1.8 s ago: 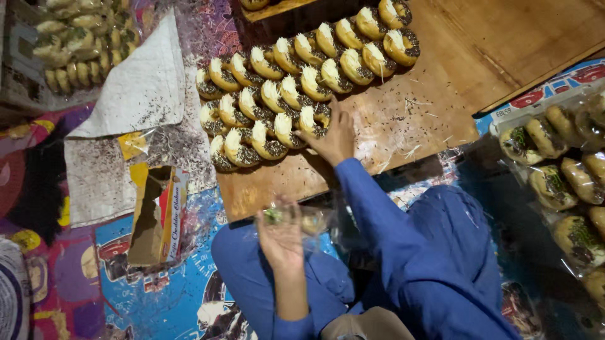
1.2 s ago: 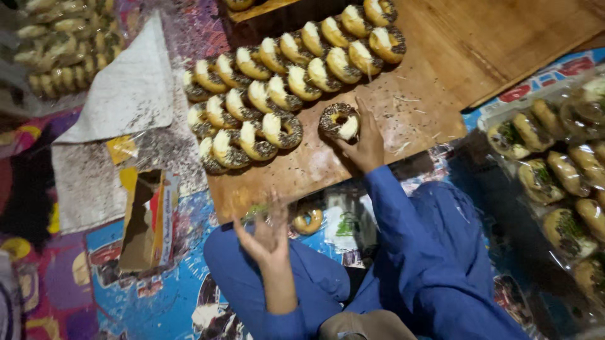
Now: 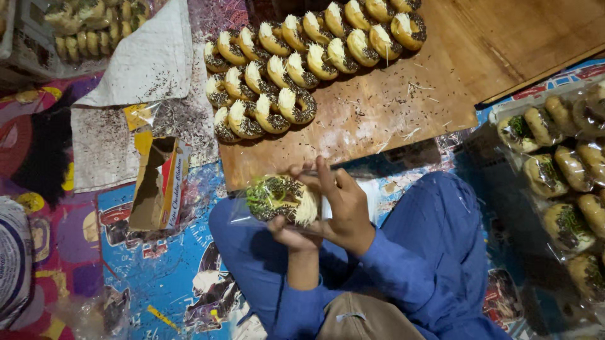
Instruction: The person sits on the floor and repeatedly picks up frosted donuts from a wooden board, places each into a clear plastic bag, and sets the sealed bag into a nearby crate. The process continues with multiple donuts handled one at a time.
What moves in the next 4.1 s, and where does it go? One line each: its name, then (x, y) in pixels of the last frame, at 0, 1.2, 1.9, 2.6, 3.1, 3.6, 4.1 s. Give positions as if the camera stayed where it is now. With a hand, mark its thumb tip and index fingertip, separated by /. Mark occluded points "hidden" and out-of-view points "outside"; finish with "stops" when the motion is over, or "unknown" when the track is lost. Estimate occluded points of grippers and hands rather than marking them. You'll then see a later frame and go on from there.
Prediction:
donut with cheese and chocolate sprinkles: (285, 200) (357, 258) (310, 187) (297, 213) (302, 211) (310, 197) (312, 202)
clear plastic bag with green logo: (268, 199) (360, 254) (309, 188) (298, 209) (300, 211) (310, 197) (312, 202)
clear plastic bag with green logo: hidden hidden hidden hidden (348, 217) (345, 213) (379, 177)
left hand: (272, 222)/(281, 175) (338, 225)/(337, 222) (305, 220)/(294, 198) (267, 198)/(269, 202) (282, 209)/(278, 217) (324, 208)/(307, 197) (393, 223)/(390, 209)
right hand: (301, 222)/(322, 156) (355, 225)/(339, 210) (361, 224)/(365, 196) (320, 188)/(317, 191) (346, 206)/(352, 197) (354, 197)/(357, 195) (365, 197)/(382, 166)

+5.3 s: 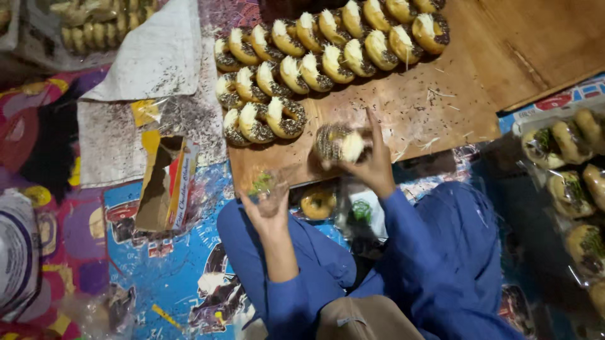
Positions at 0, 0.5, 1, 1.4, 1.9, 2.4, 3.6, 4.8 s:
donut with cheese and chocolate sprinkles: (340, 146) (315, 205) (332, 213) (372, 267) (330, 249) (352, 243) (325, 207) (325, 207)
clear plastic bag with green logo: (265, 186) (304, 199) (330, 210) (371, 260) (329, 248) (351, 246) (325, 207) (325, 207)
clear plastic bag with green logo: hidden hidden hidden hidden (384, 219) (384, 219) (356, 213) (330, 205)
left hand: (239, 192)/(256, 176) (272, 199)/(287, 177) (303, 207)/(299, 185) (349, 234)/(356, 226) (317, 236)/(321, 221) (323, 255)/(305, 226) (312, 211)/(303, 205) (297, 204)/(304, 183)
right hand: (334, 163)/(370, 109) (324, 227)/(343, 167) (345, 235)/(335, 229) (359, 241)/(355, 224) (451, 182)/(453, 186) (350, 248)/(355, 224) (365, 195)/(366, 190) (332, 251)/(321, 202)

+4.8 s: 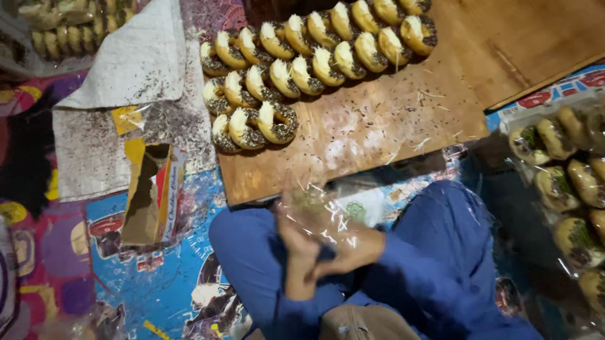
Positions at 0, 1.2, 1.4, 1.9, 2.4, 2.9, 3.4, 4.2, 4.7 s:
donut with cheese and chocolate sprinkles: (277, 123) (324, 196) (300, 217) (336, 269) (357, 282) (355, 279) (365, 282) (365, 284) (347, 220)
clear plastic bag with green logo: (317, 210) (258, 198) (290, 215) (333, 262) (357, 278) (353, 276) (367, 276) (368, 280) (344, 218)
left hand: (284, 210)/(290, 189) (230, 202)/(250, 176) (262, 217)/(268, 187) (307, 240)/(302, 222) (327, 252)/(324, 251) (332, 252)/(332, 248) (349, 263)/(350, 254) (348, 267)/(346, 266) (326, 258)/(307, 231)
right hand: (322, 256)/(308, 208) (323, 213)/(363, 145) (304, 235)/(329, 170) (322, 244)/(316, 233) (350, 263)/(332, 245) (354, 276)/(344, 250) (360, 255)/(357, 240) (383, 244)/(376, 235) (352, 253)/(363, 217)

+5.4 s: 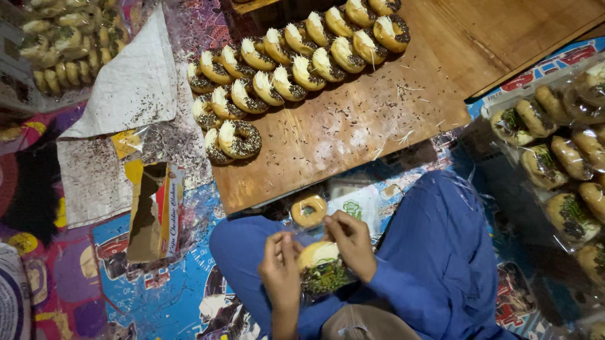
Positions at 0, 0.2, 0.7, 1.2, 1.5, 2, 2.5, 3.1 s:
donut with cheese and chocolate sprinkles: (322, 266) (291, 247) (273, 298) (253, 246) (286, 252) (305, 203) (431, 197) outside
clear plastic bag with green logo: (322, 264) (289, 246) (273, 298) (251, 247) (284, 253) (305, 203) (428, 195) outside
left hand: (288, 237)/(291, 236) (249, 242)/(252, 243) (235, 292)/(233, 292) (235, 270)/(234, 273) (265, 261)/(260, 263) (310, 207)/(285, 204) (401, 245)/(410, 228) (327, 208)/(286, 205)
right hand: (327, 219)/(325, 228) (306, 212)/(306, 217) (278, 287)/(277, 261) (282, 245)/(284, 248) (296, 248)/(306, 233) (308, 202)/(326, 183) (450, 192)/(444, 169) outside

